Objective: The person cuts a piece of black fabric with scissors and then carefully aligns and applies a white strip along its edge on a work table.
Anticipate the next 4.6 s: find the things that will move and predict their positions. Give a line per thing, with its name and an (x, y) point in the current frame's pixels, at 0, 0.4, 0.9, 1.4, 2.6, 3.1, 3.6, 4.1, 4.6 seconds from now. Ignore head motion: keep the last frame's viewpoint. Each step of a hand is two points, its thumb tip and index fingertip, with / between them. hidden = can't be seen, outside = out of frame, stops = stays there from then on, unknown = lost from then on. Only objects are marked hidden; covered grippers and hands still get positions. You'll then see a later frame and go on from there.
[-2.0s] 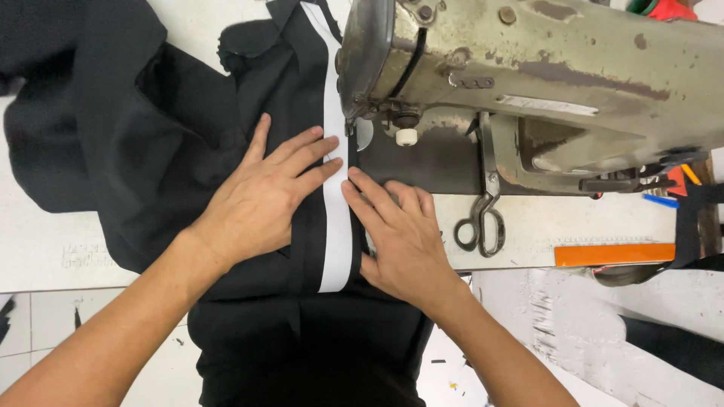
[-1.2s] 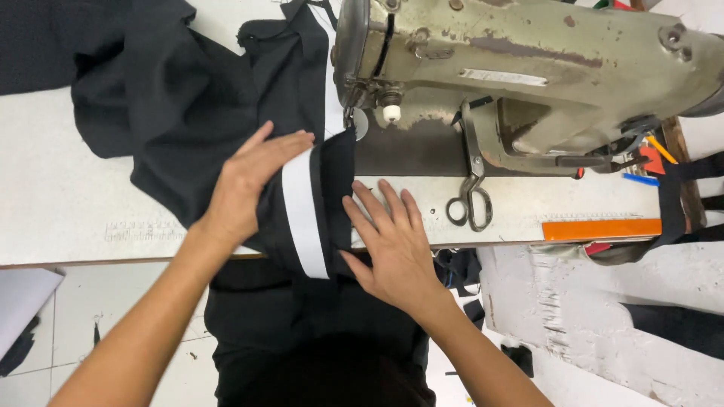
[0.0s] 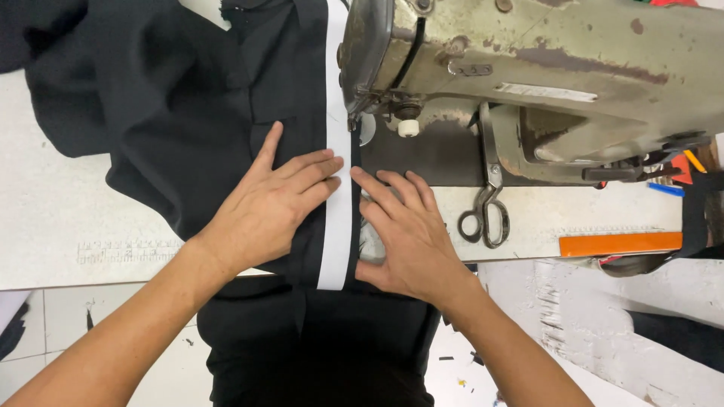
black fabric garment with white strip: (226, 113) (223, 101) (233, 127) (241, 131) (227, 105) (228, 87) (227, 91) (246, 104) (244, 107)
left hand: (306, 204)/(336, 185) (325, 196)/(339, 168) (310, 246)/(332, 213) (333, 262)/(345, 244) (305, 233)/(342, 195) (297, 202)/(339, 166) (311, 250)/(342, 216) (342, 252)/(343, 236) (324, 243)/(344, 245)
right hand: (353, 261)/(367, 221) (362, 248)/(370, 214) (354, 307)/(354, 257) (373, 296)/(375, 247) (354, 283)/(348, 227) (348, 257)/(345, 197) (353, 269)/(361, 203) (347, 287)/(357, 245) (347, 286)/(358, 254)

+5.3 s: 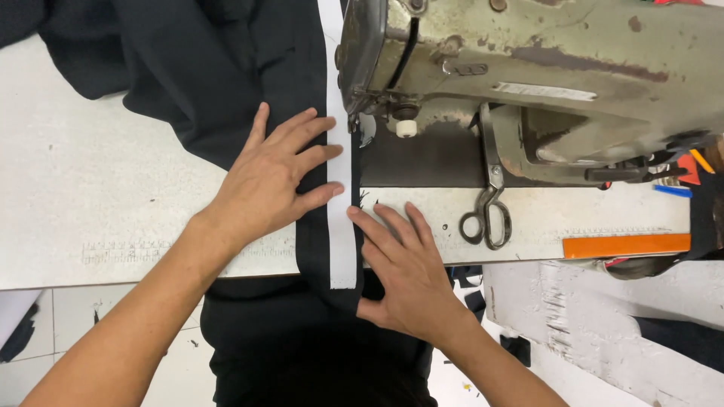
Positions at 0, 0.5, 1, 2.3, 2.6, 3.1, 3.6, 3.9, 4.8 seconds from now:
black fabric garment with white strip: (232, 79) (229, 58) (202, 81) (229, 99) (223, 99) (223, 86) (223, 65) (227, 47) (214, 16)
left hand: (341, 190)/(339, 153) (340, 163)/(339, 126) (224, 189)/(237, 187) (318, 229)/(337, 219) (301, 219)/(334, 201) (339, 187)/(338, 150) (338, 154)/(339, 118) (339, 132)/(340, 96) (339, 118)/(339, 72)
right hand: (351, 290)/(370, 262) (350, 269)/(367, 235) (368, 266)/(372, 236) (375, 264)/(367, 212) (342, 266)/(344, 209) (338, 267)/(345, 207) (540, 189)/(576, 160) (553, 188)/(592, 161) unknown

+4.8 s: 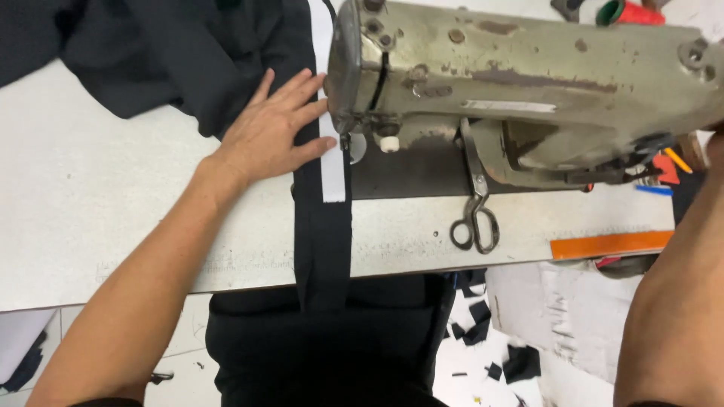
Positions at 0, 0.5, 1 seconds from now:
black fabric garment with white strip: (221, 62) (112, 40) (92, 118)
metal tailor scissors: (480, 191) (476, 208) (318, 273)
left hand: (333, 145)/(332, 104) (248, 115)/(244, 71) (257, 226)/(244, 160)

